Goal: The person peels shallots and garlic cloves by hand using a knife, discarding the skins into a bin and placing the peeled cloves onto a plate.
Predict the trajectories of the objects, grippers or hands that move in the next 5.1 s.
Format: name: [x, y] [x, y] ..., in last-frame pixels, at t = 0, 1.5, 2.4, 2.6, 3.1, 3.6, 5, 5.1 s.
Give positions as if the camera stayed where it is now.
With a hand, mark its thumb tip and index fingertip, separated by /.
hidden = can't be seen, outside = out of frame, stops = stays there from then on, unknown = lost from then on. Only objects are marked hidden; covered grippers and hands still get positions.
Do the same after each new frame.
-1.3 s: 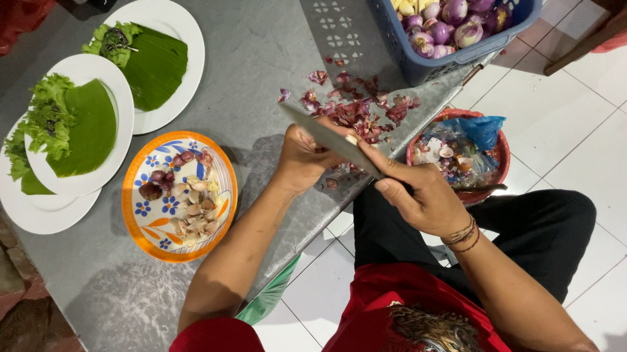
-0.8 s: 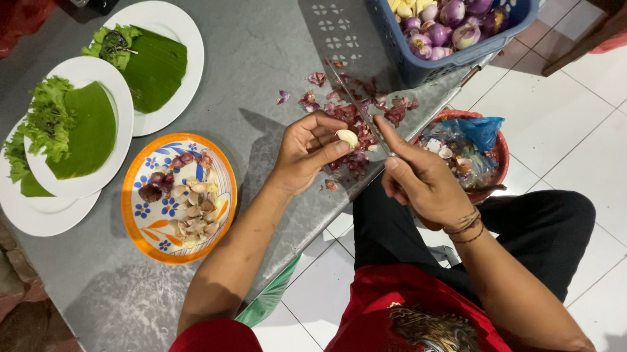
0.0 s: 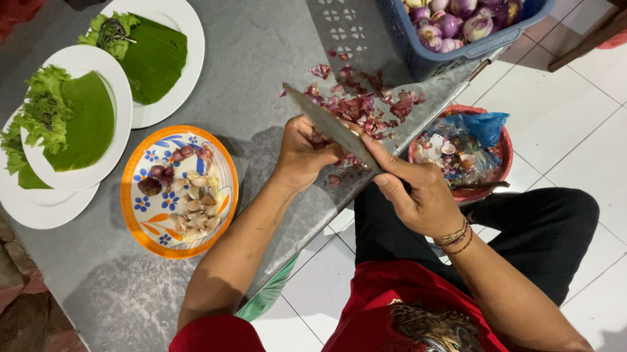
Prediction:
kitchen knife with wooden handle: [351, 145] [362, 140] [371, 135] [380, 135] [370, 146] [365, 150] [387, 161] [389, 148]
garlic clove: [354, 133] hidden [369, 138] [370, 137] [376, 135] [369, 138] [367, 145] [368, 145]
left hand: [348, 151]/[347, 132] [361, 153]/[368, 122] [365, 155]/[363, 129] [364, 151]/[368, 127] [360, 153]/[367, 125] [363, 157]/[366, 126] [361, 153]/[371, 131] [360, 151]/[372, 127]
right hand: [376, 176]/[368, 139] [381, 171]/[382, 131] [381, 173]/[385, 126] [386, 171]/[388, 127] [394, 180]/[390, 131] [394, 184]/[387, 138] [400, 189]/[385, 145] [407, 186]/[386, 144]

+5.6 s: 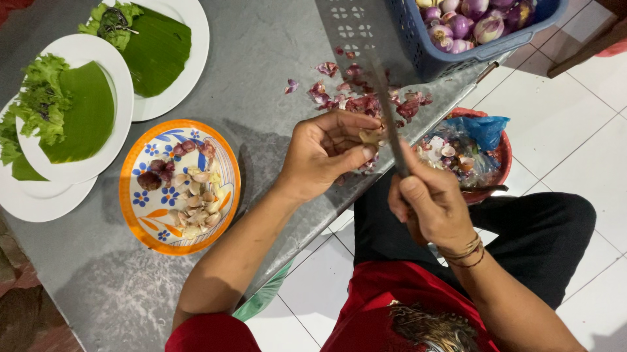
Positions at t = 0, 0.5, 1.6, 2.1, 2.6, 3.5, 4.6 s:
kitchen knife with wooden handle: [394, 143] [383, 134] [368, 147] [393, 138] [382, 140] [387, 116] [385, 138]
garlic clove: [370, 138] [367, 140] [373, 138] [363, 145] [363, 135] [351, 119] [358, 121]
left hand: [369, 151]/[376, 124] [366, 150]/[369, 125] [363, 153]/[371, 124] [360, 153]/[367, 131] [361, 147]/[368, 124] [344, 127]/[352, 107] [350, 125]/[358, 105]
right hand: [407, 179]/[396, 135] [394, 151]/[383, 112] [396, 184]/[386, 131] [413, 174]/[375, 155] [398, 176]/[374, 141] [396, 142]/[386, 101] [397, 163]/[382, 110]

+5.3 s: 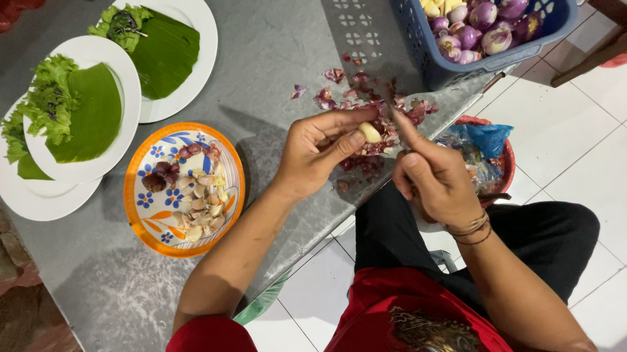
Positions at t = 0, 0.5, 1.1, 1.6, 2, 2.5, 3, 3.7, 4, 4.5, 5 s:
kitchen knife with wooden handle: [402, 135] [365, 142] [410, 115] [391, 124] [392, 119] [383, 126] [393, 132] [358, 141] [356, 141] [400, 119] [406, 119]
garlic clove: [369, 132] [369, 127] [370, 128] [355, 115] [355, 114] [364, 115] [364, 119] [369, 126] [370, 128] [368, 133] [364, 124]
left hand: [361, 136]/[370, 115] [359, 137]/[367, 114] [361, 136]/[364, 117] [345, 124]/[344, 110] [347, 121]/[356, 96] [354, 126]/[350, 116] [361, 135]/[360, 97] [372, 152]/[366, 114] [372, 152]/[368, 118] [373, 145]/[369, 116] [357, 133]/[360, 106]
right hand: [404, 157]/[394, 113] [391, 175]/[384, 126] [421, 149]/[402, 109] [406, 155]/[390, 108] [406, 152]/[397, 101] [401, 162]/[379, 119] [399, 168]/[392, 108] [388, 177]/[383, 121] [387, 177]/[380, 123] [409, 159]/[397, 111] [418, 165]/[403, 108]

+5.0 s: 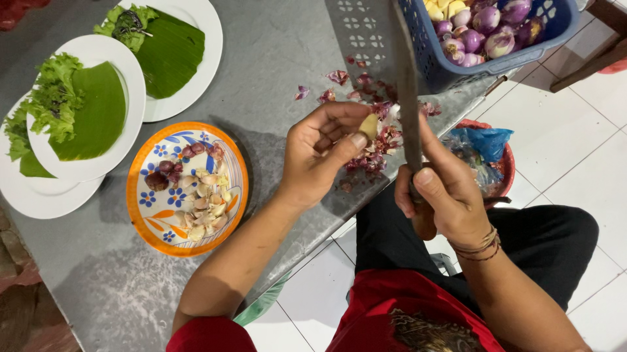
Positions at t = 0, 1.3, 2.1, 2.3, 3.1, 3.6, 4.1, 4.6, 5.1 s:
kitchen knife with wooden handle: [410, 123] [465, 193] [452, 198] [448, 193] [390, 214] [385, 205] [386, 187] [402, 193] [389, 196]
garlic clove: hidden hidden [211, 132] [354, 167] [380, 184] [375, 176] [378, 169] stops
left hand: [362, 135]/[365, 109] [148, 139]/[157, 123] [210, 141]/[206, 130] [352, 186]/[353, 155] [377, 200]/[382, 172] [364, 208]/[380, 169] [371, 183]/[386, 163] [373, 188]/[388, 157] [377, 191]/[392, 173]
right hand: [422, 169]/[408, 112] [468, 218]/[455, 188] [460, 217]/[438, 194] [456, 229]/[444, 170] [420, 236]/[401, 185] [407, 225]/[395, 174] [400, 218]/[388, 169] [424, 228]/[396, 170] [409, 230]/[388, 173]

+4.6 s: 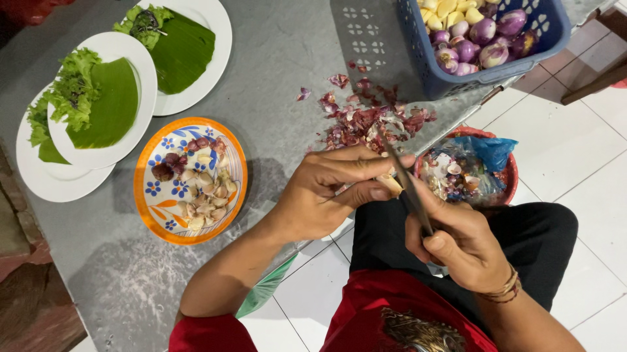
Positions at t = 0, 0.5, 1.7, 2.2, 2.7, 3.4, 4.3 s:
kitchen knife with wooden handle: [414, 201] [401, 204] [405, 150] [368, 160] [386, 148] [375, 153] [395, 128]
garlic clove: [389, 183] [392, 181] [364, 146] [371, 145] [365, 148] [368, 133] [373, 135]
left hand: [385, 195]/[400, 165] [389, 199]/[404, 182] [366, 156]/[369, 135] [363, 160]/[364, 134] [359, 157]/[361, 127] [365, 151]/[370, 118] [367, 147]/[368, 124]
right hand: [435, 237]/[408, 179] [420, 239]/[400, 181] [407, 158]/[397, 119] [387, 195]/[389, 135] [399, 179]/[396, 134] [394, 182]/[398, 116] [407, 176]/[391, 127]

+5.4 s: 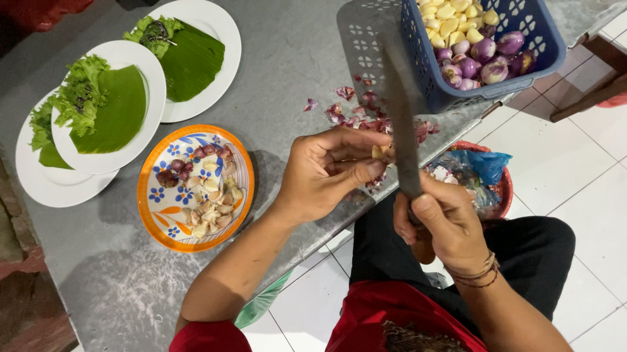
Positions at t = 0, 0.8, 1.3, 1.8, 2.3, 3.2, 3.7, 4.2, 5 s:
kitchen knife with wooden handle: [406, 152] [396, 144] [381, 154] [400, 137] [408, 123] [368, 145] [380, 140] [370, 153] [379, 141]
garlic clove: [381, 153] [375, 145] [383, 143] [374, 144] [356, 123] [368, 130] [363, 136] stops
left hand: [377, 167]/[383, 141] [372, 158]/[377, 133] [373, 156]/[375, 134] [370, 153]/[374, 134] [346, 129]/[353, 111] [362, 146]/[360, 117] [359, 143]/[364, 122] [360, 144]/[362, 119] [363, 143]/[361, 127]
right hand: [421, 195]/[396, 180] [404, 162]/[406, 110] [397, 184]/[390, 131] [412, 174]/[386, 141] [423, 161]/[387, 157] [387, 178]/[381, 124] [394, 172]/[387, 127] [392, 184]/[388, 124] [389, 179]/[386, 134]

